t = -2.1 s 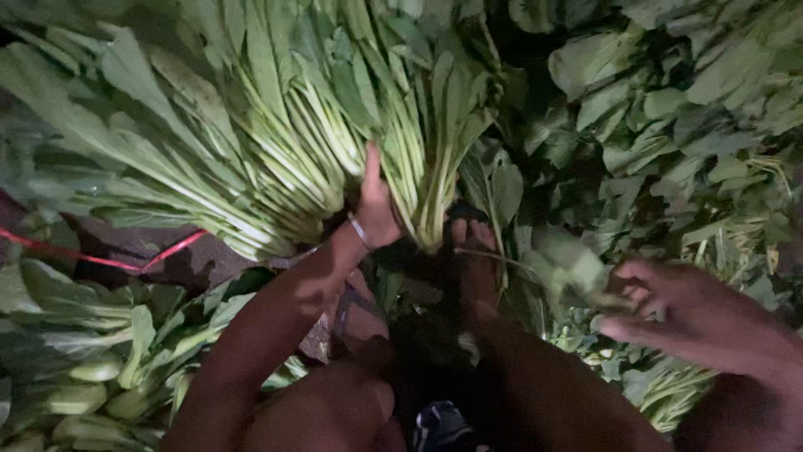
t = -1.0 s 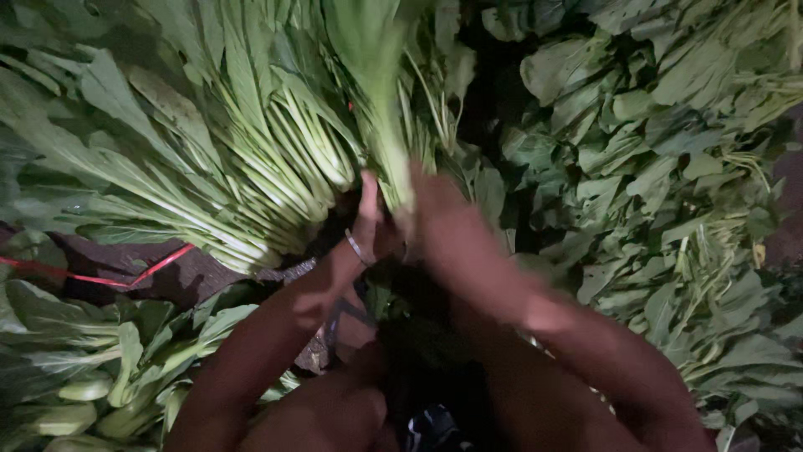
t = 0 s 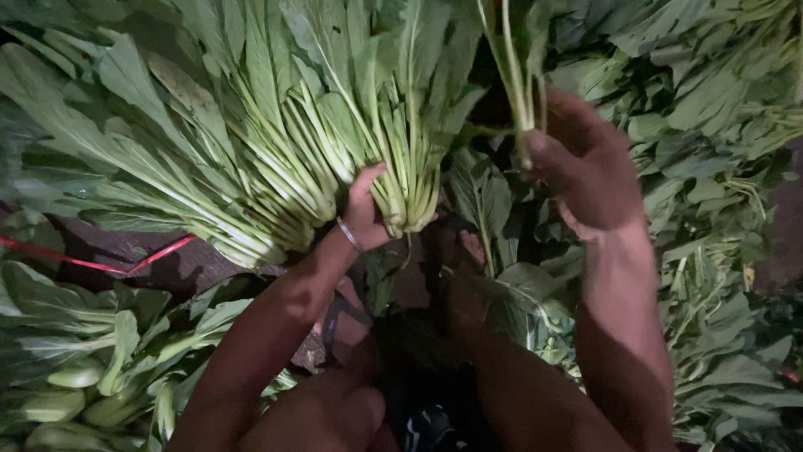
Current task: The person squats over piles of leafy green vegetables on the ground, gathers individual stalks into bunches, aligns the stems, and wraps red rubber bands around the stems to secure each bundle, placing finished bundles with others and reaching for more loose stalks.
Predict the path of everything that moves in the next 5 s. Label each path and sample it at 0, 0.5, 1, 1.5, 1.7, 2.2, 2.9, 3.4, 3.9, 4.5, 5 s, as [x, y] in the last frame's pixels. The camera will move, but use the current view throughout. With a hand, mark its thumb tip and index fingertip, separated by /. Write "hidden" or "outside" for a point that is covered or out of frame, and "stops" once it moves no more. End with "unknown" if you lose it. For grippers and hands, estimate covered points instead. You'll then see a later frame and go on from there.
bunch of leafy green stalks: [395, 113] [393, 111] [401, 110] [405, 113] [406, 112] [404, 99] [445, 91] [506, 267] [334, 59] [306, 69] hidden
left hand: [383, 165]/[425, 167] [397, 171]/[424, 169] [409, 185]/[429, 187] [415, 186]/[436, 187] [415, 181]/[435, 190] [401, 172]/[432, 174] [446, 215]/[452, 192] [436, 214]/[443, 194] [381, 177]/[334, 149] [306, 160]/[269, 119] [247, 134]/[216, 90]
right hand: [537, 142]/[529, 109] [469, 196]/[464, 137] [419, 222]/[426, 197] [432, 229]/[433, 224] [470, 268]/[469, 263] [393, 185]/[421, 142] [433, 207]/[471, 163] [441, 245]/[463, 218] [331, 158]/[367, 115] [320, 144]/[349, 84] [279, 208]/[268, 154]

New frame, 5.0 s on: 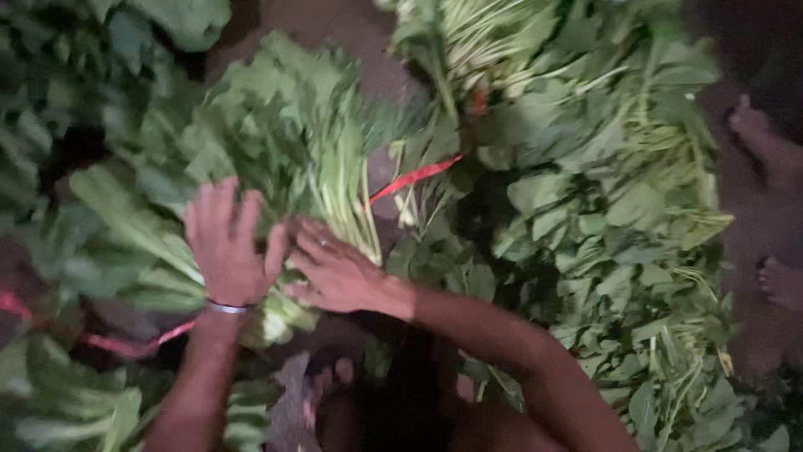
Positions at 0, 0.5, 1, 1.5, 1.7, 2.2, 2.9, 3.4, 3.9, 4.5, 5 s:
small bunch of leafy green stalks: hidden hidden [528, 38] [543, 52] [558, 66] [665, 34] [437, 215] [412, 231] [411, 207] [392, 148] [443, 173]
broad green leaf: hidden hidden hidden hidden hidden hidden hidden hidden [532, 236] [517, 247] hidden
left hand: [271, 227]/[253, 193] [282, 203]/[265, 159] [329, 219]/[312, 171] [359, 241]/[354, 197] [377, 249]/[377, 204] [419, 233]/[415, 206] [430, 266]/[456, 265] [407, 258]/[427, 271] [414, 251]/[431, 264] [389, 194]/[404, 179] [477, 255]/[485, 236]
right hand: [288, 292]/[283, 244] [434, 121]/[432, 101] [491, 107]/[490, 80] [505, 81]/[508, 83] [542, 72]/[544, 64] [769, 68]/[789, 47] [444, 335]/[454, 307] [419, 301]/[421, 293] [428, 303]/[430, 298] [457, 328]/[445, 343] [472, 248]/[487, 221]

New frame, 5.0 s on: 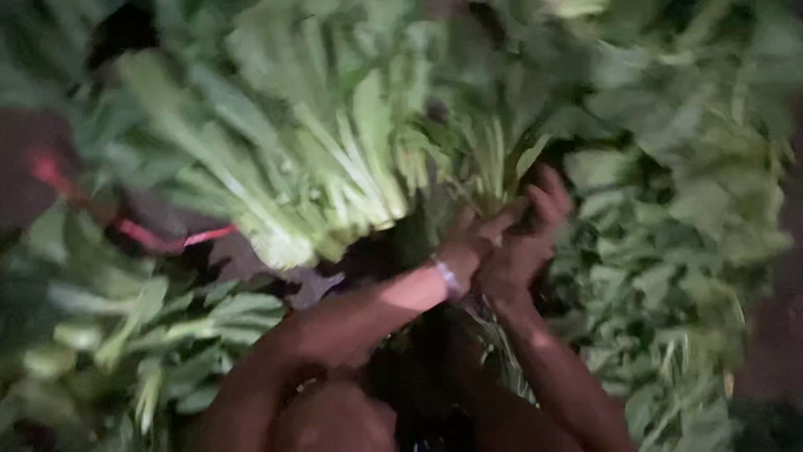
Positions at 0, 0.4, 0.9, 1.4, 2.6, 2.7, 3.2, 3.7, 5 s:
small bunch of leafy green stalks: [496, 132] [516, 66] [533, 113] [342, 122] hidden hidden hidden hidden hidden
single thin green stalk: hidden hidden hidden hidden hidden [440, 197] [448, 118] [403, 137] hidden
left hand: [510, 226]/[522, 208] [531, 212]/[515, 172] [480, 274]/[460, 240] [349, 282]/[325, 259] [352, 279]/[358, 268] [358, 317]/[378, 302] [352, 321]/[371, 296] [388, 189]/[402, 168] [431, 182]/[445, 159]
right hand: [512, 212]/[535, 189] [513, 190]/[517, 143] [454, 191]/[461, 165] [343, 190]/[375, 120] [418, 199]/[401, 198] [431, 199]/[429, 192] [431, 180]/[440, 158] [393, 216]/[393, 185] [783, 218]/[777, 217]

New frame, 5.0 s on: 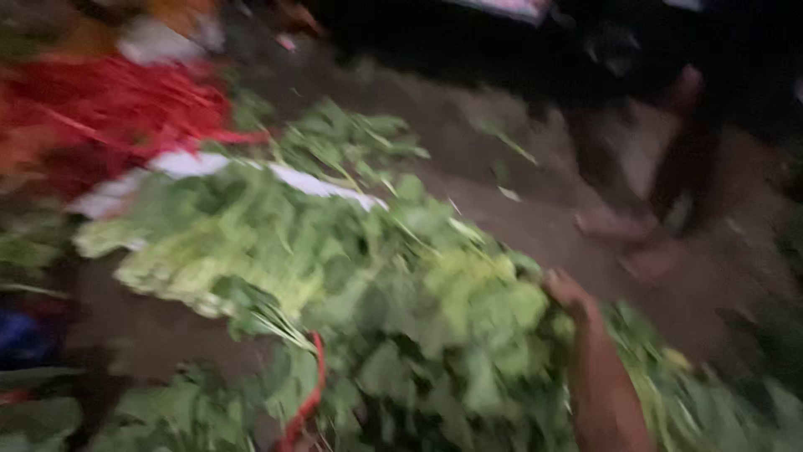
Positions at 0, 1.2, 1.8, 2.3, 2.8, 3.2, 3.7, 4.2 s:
bunch of pale green stalks: [483, 308] hidden [330, 344] [261, 382] [289, 404] [230, 397] [310, 405] [261, 426]
loose green leaf with long stem: hidden hidden hidden hidden [324, 342] outside outside outside
left hand: outside/[335, 431] [359, 435]/[376, 400] [282, 373]/[367, 370] [285, 442]/[315, 410] [287, 445]/[318, 431] [289, 415]/[297, 414] [283, 426]/[289, 412] [322, 448]/[340, 435]

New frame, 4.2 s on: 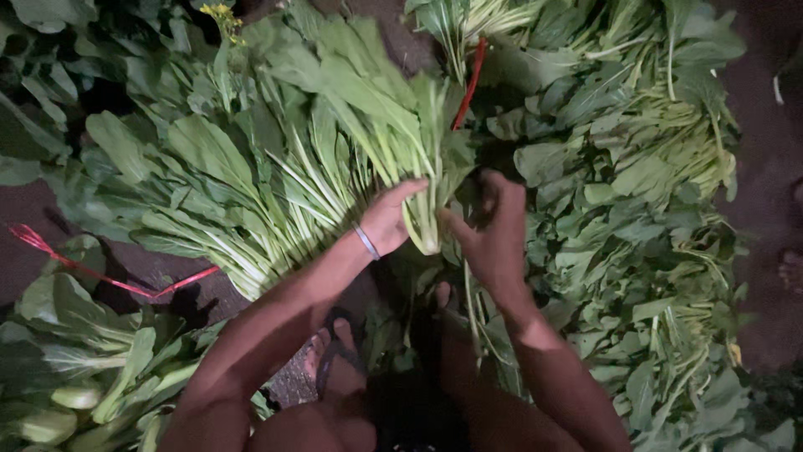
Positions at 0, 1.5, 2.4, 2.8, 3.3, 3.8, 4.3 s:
bunch of pale green stalks: [383, 126] [388, 97] [309, 84] [306, 84] [340, 92] [354, 107] [366, 122]
left hand: [422, 182]/[437, 184] [412, 80]/[404, 73] [300, 99]/[339, 93] [299, 96]/[339, 85] [373, 118]/[393, 119] [416, 152]/[431, 151] [427, 170]/[418, 152]
right hand: [440, 219]/[472, 182] [528, 247]/[544, 249] [439, 156]/[443, 149] [542, 137]/[537, 108] [548, 90]/[550, 66] [456, 176]/[458, 172] [487, 199]/[475, 201]

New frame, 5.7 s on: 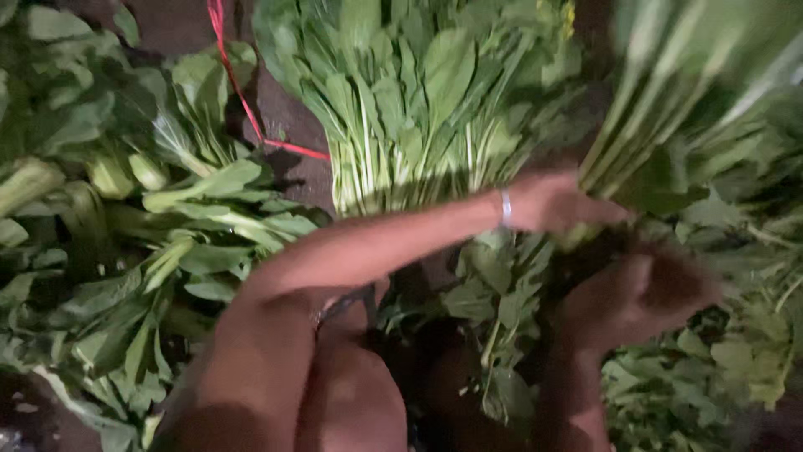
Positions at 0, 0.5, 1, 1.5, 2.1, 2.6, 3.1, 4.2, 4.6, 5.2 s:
bunch of pale green stalks: [671, 88] [468, 341] [565, 144] [446, 123] [409, 91] hidden hidden hidden hidden hidden
bunch of long leafy stalks: hidden hidden hidden hidden hidden [677, 363] [668, 377] [681, 290] [607, 289] [616, 327]
left hand: [608, 216]/[606, 188] [450, 291]/[455, 276] [460, 257]/[447, 220] [425, 180]/[394, 134] [399, 128]/[410, 89] [379, 105]/[367, 72] [373, 123]/[361, 95] outside/[792, 295] [582, 295]/[572, 318] [610, 327]/[601, 368]
right hand: [637, 250]/[671, 244] [422, 298]/[428, 269] [456, 232]/[465, 204] [444, 168]/[494, 121] [439, 229]/[475, 192] [783, 363]/outside [736, 367]/[724, 382] outside [489, 327]/[524, 313] [532, 366]/[585, 384]

